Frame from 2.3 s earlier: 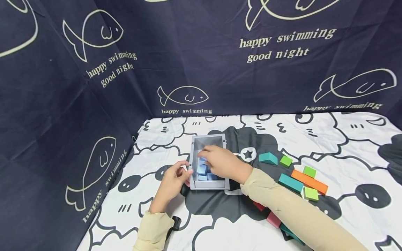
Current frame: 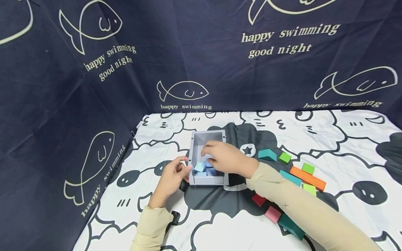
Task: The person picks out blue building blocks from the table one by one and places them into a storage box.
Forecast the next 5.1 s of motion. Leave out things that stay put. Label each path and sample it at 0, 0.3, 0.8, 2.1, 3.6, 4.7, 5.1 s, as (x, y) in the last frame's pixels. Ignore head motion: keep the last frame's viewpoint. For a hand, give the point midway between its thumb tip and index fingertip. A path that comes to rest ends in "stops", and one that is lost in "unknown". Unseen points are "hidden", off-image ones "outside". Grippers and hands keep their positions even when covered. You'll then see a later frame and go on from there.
small blue block: hidden (250, 174) (250, 174) (251, 171) (239, 150) (207, 150) (202, 154)
right hand: (209, 159) (222, 153) (241, 162) (252, 174) (240, 151) (207, 152) (203, 157)

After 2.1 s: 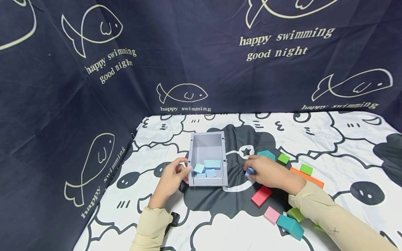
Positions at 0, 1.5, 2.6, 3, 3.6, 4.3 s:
small blue block: (250, 172) (238, 151) (206, 150) (201, 155) (194, 161) hidden
right hand: (251, 175) (238, 152) (206, 153) (202, 158) stops

